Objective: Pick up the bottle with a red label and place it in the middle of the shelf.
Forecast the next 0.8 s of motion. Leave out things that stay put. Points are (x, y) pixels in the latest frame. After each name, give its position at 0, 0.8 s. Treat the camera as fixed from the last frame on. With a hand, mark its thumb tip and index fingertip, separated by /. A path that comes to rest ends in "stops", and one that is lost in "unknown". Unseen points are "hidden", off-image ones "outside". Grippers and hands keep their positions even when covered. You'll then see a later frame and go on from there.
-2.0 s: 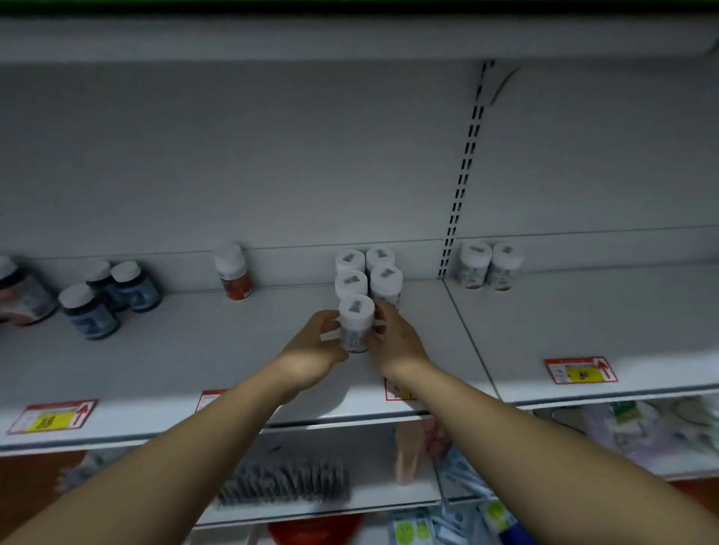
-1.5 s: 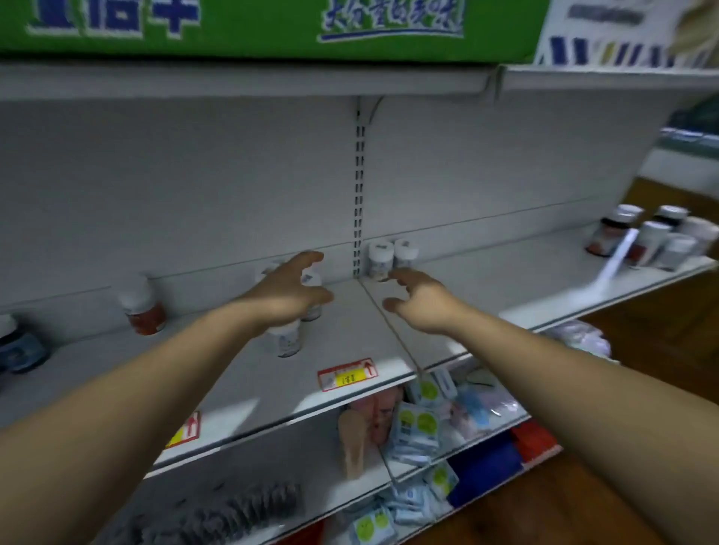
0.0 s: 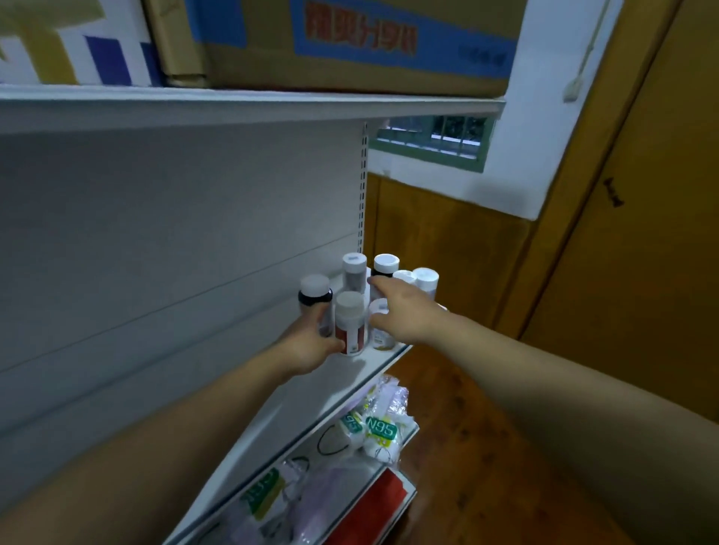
white bottle with red label: (351, 323) (315, 330)
left hand: (349, 346)/(351, 304) (328, 344)/(309, 309)
right hand: (368, 315)/(365, 282) (321, 287)/(307, 273)

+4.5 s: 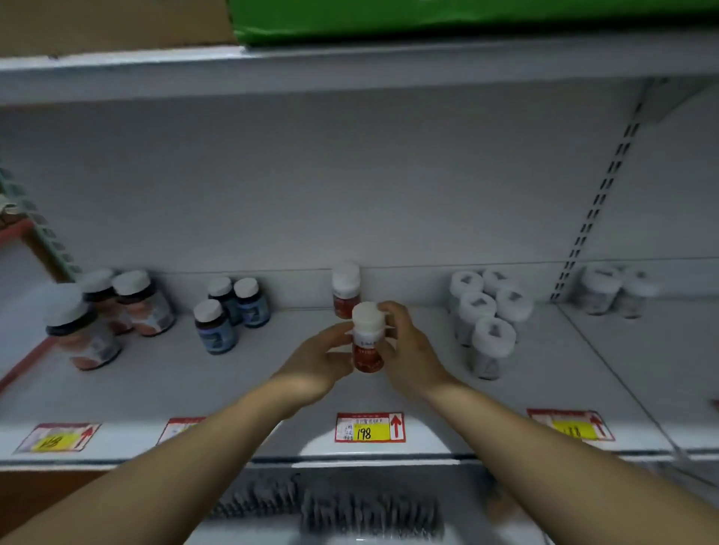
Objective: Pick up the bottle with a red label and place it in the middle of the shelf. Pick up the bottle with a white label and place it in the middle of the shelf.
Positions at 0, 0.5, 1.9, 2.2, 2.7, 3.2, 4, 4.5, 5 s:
white bottle with red label: (368, 336) (374, 308) (372, 290) stops
left hand: (352, 360)/(363, 319) (342, 320)/(352, 295) (480, 322)/(471, 257) outside outside outside outside outside unknown
right hand: (376, 332)/(374, 305) (374, 311)/(379, 282) (524, 329)/(538, 277) outside outside outside outside unknown

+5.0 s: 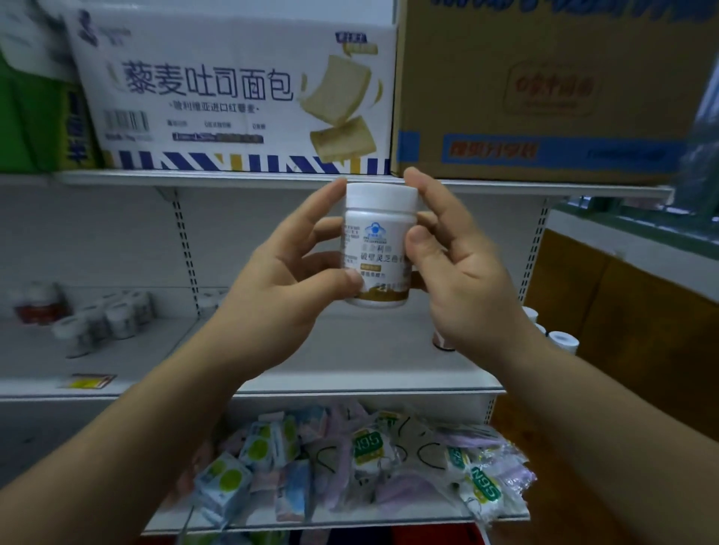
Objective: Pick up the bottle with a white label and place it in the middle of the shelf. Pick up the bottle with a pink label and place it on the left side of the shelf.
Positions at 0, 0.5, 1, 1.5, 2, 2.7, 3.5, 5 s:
white bottle with white-gold label: (379, 244) (381, 293) (219, 359) (171, 345) (193, 331) (200, 319) stops
left hand: (360, 279)/(356, 176) (374, 318)/(368, 239) (206, 381)/(202, 327) (143, 354)/(155, 316) (173, 338)/(183, 317) (174, 311)/(182, 287) (378, 320)/(390, 286) (451, 341)/(439, 300)
right hand: (408, 228)/(403, 172) (403, 276)/(407, 235) (220, 351)/(221, 316) (172, 338)/(173, 317) (196, 329)/(193, 320) (204, 313)/(215, 293) (426, 352)/(449, 322) (462, 298)/(454, 286)

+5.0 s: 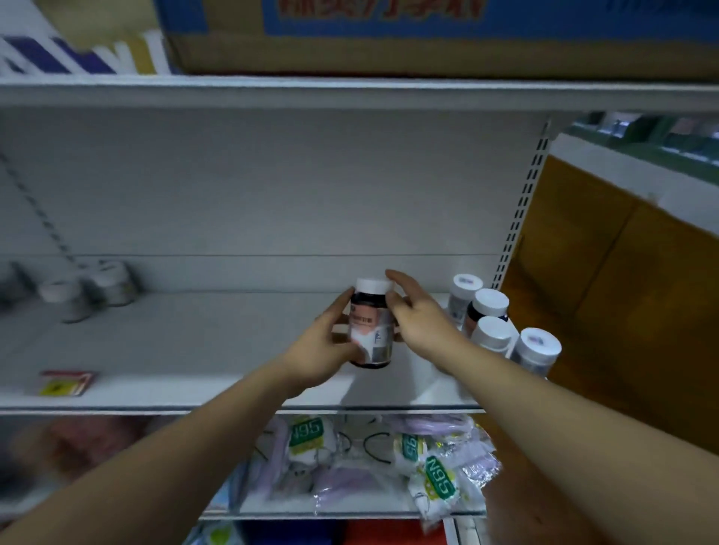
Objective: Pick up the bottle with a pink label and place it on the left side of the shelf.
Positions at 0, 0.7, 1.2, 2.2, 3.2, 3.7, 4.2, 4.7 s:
dark bottle with pink label: (371, 324) (160, 331) outside outside outside outside outside outside
left hand: (362, 351)/(355, 287) (9, 479)/outside unknown
right hand: (384, 287)/(379, 267) (147, 333)/(142, 208) unknown

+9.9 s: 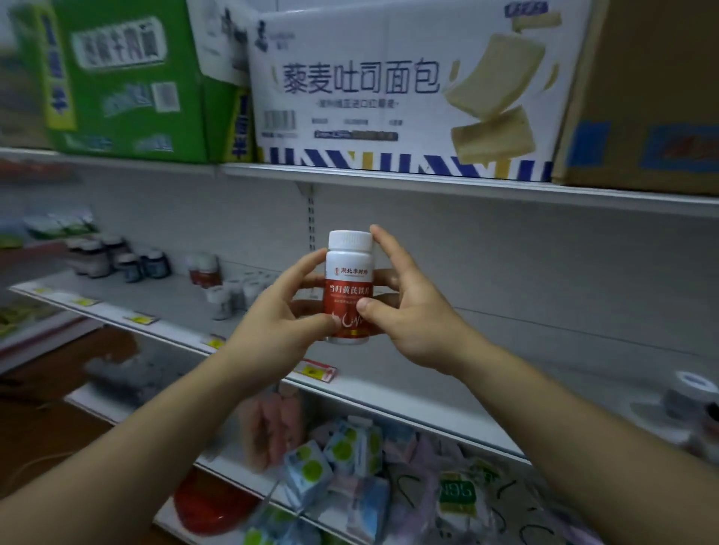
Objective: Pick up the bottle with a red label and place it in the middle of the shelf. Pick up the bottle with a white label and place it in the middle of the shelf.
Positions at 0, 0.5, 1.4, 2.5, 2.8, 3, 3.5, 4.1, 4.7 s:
white bottle with red label: (348, 287) (105, 260) (126, 276) (175, 272) (173, 272) (173, 272) hidden hidden hidden
left hand: (340, 317)/(340, 247) (96, 282)/(74, 222) (111, 281)/(124, 262) (158, 280)/(175, 264) (150, 273)/(167, 252) (139, 256)/(160, 236) (145, 271)/(186, 243) (271, 415)/(343, 362) (610, 428)/(671, 382)
right hand: (356, 296)/(368, 217) (113, 278)/(119, 207) (125, 282)/(133, 246) (172, 281)/(188, 262) (163, 270)/(184, 259) (155, 264)/(181, 249) (148, 294)/(190, 269) (264, 512)/(366, 481) (701, 513)/outside

